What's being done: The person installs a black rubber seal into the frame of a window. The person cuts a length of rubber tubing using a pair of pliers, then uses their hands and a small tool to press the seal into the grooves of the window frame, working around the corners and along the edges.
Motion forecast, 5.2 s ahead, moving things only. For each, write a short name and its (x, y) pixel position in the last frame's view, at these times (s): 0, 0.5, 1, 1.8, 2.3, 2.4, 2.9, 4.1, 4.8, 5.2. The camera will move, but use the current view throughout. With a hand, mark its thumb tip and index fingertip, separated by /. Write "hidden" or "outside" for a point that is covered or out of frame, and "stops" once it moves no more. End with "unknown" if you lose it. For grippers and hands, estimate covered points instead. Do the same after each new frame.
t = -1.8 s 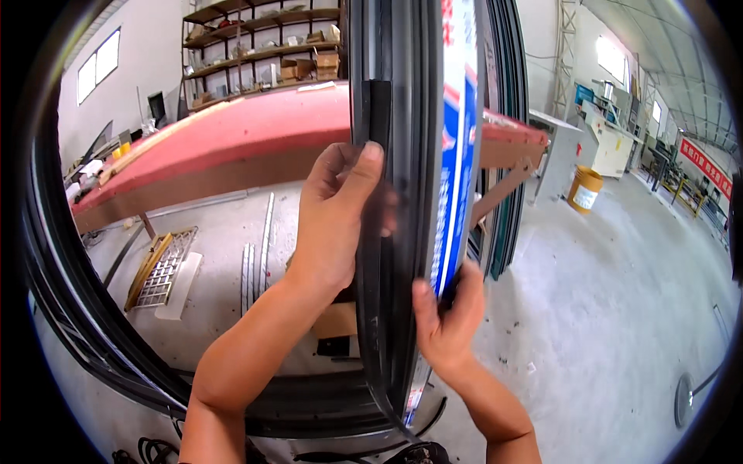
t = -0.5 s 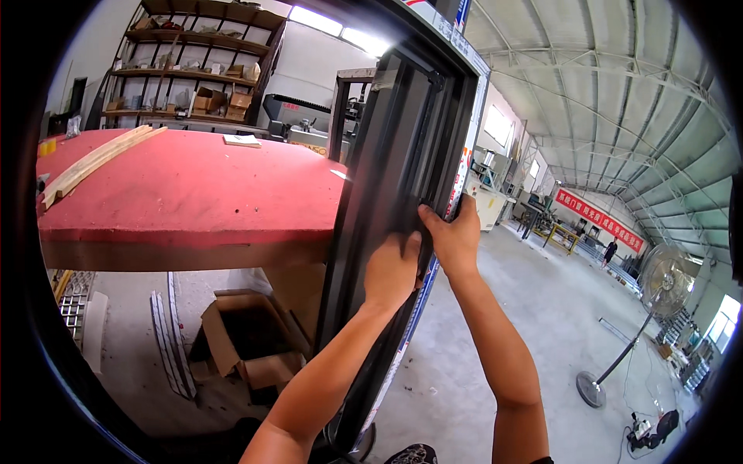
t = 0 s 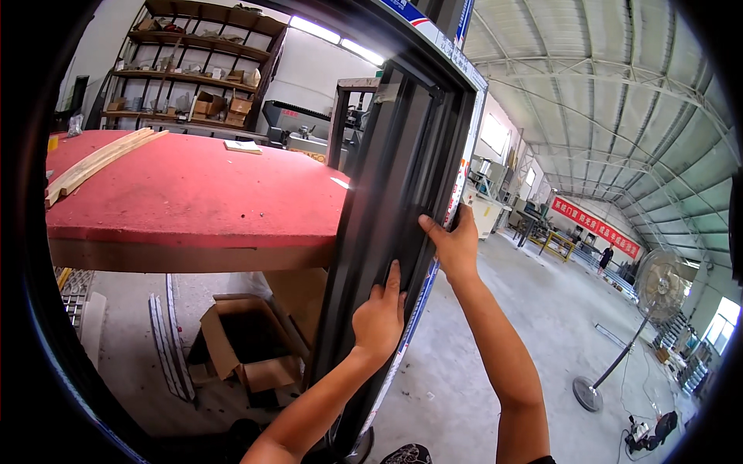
black rubber seal strip: (398, 258) (412, 245) (423, 208) (437, 192) (440, 196) (437, 196) (441, 194) (420, 221) (399, 265) (404, 254)
left hand: (403, 297)/(396, 265) (404, 256)/(404, 230) (422, 206)/(426, 192) (436, 211)/(434, 190) (439, 217)/(434, 191) (437, 215)/(431, 190) (432, 211)/(430, 191) (426, 211)/(423, 189) (390, 302)/(384, 295) (399, 295)/(393, 304)
right hand: (425, 216)/(446, 211) (435, 210)/(450, 207) (451, 139)/(469, 150) (457, 134)/(470, 143) (459, 133)/(472, 147) (457, 134)/(471, 148) (462, 133)/(480, 148) (443, 166)/(466, 170) (437, 181)/(463, 179) (438, 200)/(456, 199)

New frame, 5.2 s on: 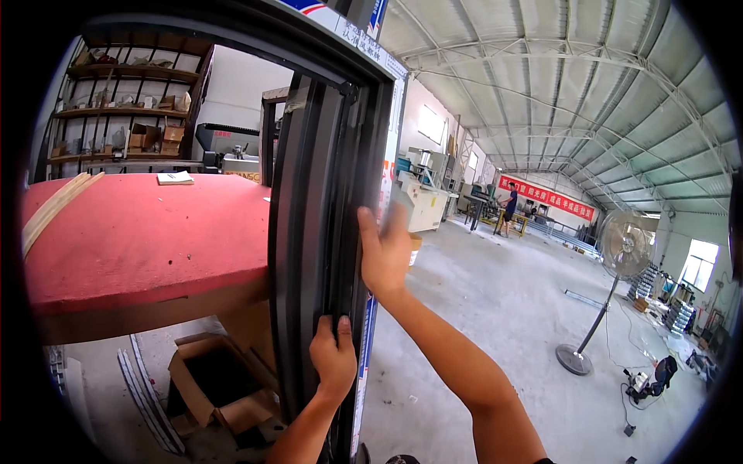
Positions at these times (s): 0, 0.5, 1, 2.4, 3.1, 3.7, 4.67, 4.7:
black rubber seal strip: (342, 273) (343, 258) (346, 255) (355, 272) (359, 243) stops
left hand: (346, 318)/(342, 327) (346, 278)/(343, 289) (345, 277)/(350, 295) (351, 279)/(359, 301) (354, 222)/(342, 202) (362, 223)/(348, 207) (365, 297)/(347, 253) (366, 299)/(347, 255)
right hand: (365, 211)/(388, 204) (366, 211)/(388, 203) (366, 154)/(390, 166) (367, 164)/(413, 140) (375, 156)/(419, 127) (366, 153)/(399, 148) (371, 156)/(408, 146) (371, 156)/(408, 146)

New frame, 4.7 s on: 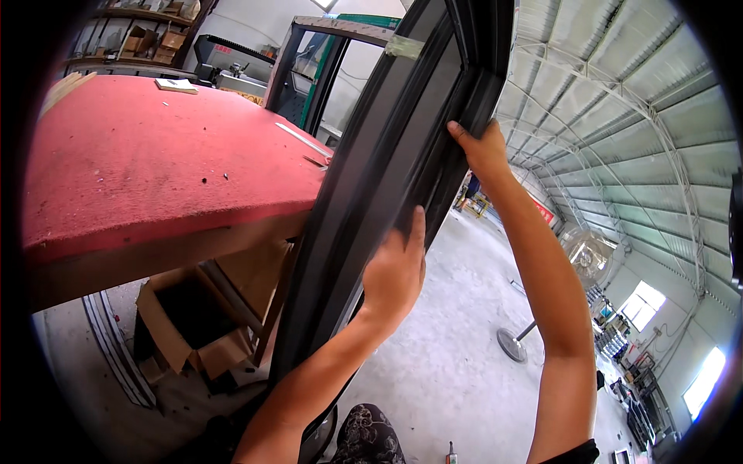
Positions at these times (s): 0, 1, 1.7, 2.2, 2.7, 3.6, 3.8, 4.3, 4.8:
black rubber seal strip: (418, 200) (419, 207) (418, 204) (404, 229) (396, 245) (387, 265) (381, 273) (377, 286) (374, 291)
left hand: (414, 251)/(417, 208) (404, 249)/(411, 207) (403, 257)/(409, 208) (395, 282)/(399, 242) (384, 306)/(384, 268) (376, 320)/(373, 286) (374, 329)/(371, 298) (371, 340)/(367, 309) (373, 344)/(367, 312)
right hand: (448, 123)/(473, 124) (453, 130)/(469, 132) (459, 124)/(471, 136) (443, 163)/(459, 157) (434, 182)/(453, 173) (405, 232)/(429, 221) (400, 243)/(425, 234) (392, 265)/(416, 248) (387, 278)/(410, 256)

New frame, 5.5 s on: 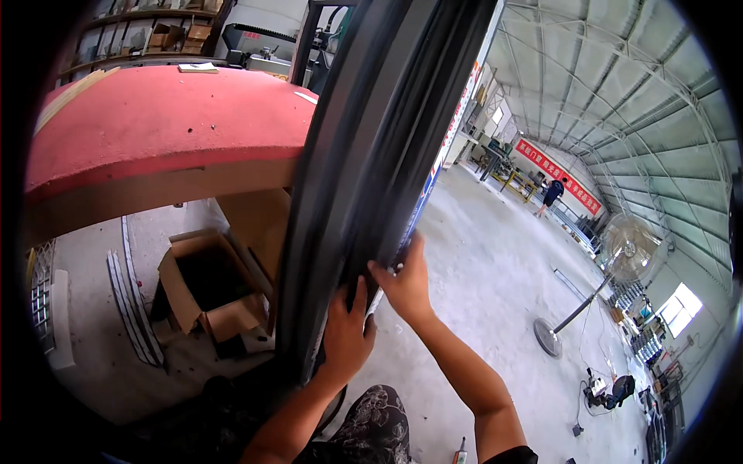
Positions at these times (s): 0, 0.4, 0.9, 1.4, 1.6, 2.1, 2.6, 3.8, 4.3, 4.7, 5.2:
black rubber seal strip: (369, 249) (368, 249) (377, 242) (376, 264) (371, 266) (377, 263) (371, 274) (364, 301) (361, 306) (357, 312) (353, 316)
left hand: (368, 319)/(360, 281) (362, 325)/(354, 287) (365, 328)/(358, 289) (361, 334)/(357, 302) (360, 335)/(356, 304) (359, 337)/(356, 303) (356, 342)/(352, 309) (345, 357)/(346, 335) (343, 353)/(346, 333) (340, 352)/(342, 332) (338, 355)/(341, 334)
right hand: (375, 263)/(409, 230) (383, 235)/(410, 213) (412, 173)/(438, 166) (385, 253)/(411, 231) (379, 259)/(405, 241) (386, 251)/(403, 240) (376, 257)/(398, 240) (370, 287)/(388, 272) (367, 300)/(386, 283) (357, 308)/(376, 295) (349, 321)/(370, 313)

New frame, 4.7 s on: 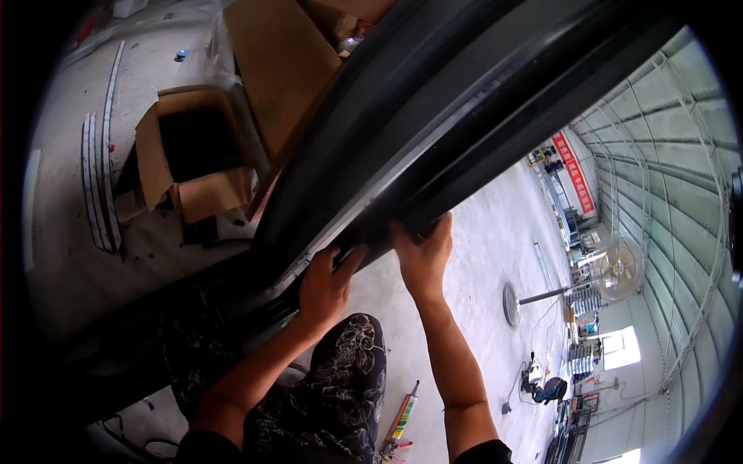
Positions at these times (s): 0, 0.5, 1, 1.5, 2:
black rubber seal strip: (389, 226) (380, 229) (363, 242) (361, 245) (356, 252)
left hand: (347, 271)/(361, 247) (342, 274)/(357, 249) (333, 282)/(346, 260) stops
right hand: (395, 223)/(423, 213) (375, 236)/(404, 232) (371, 243)/(397, 236) (367, 250)/(393, 241) (361, 255)/(387, 244)

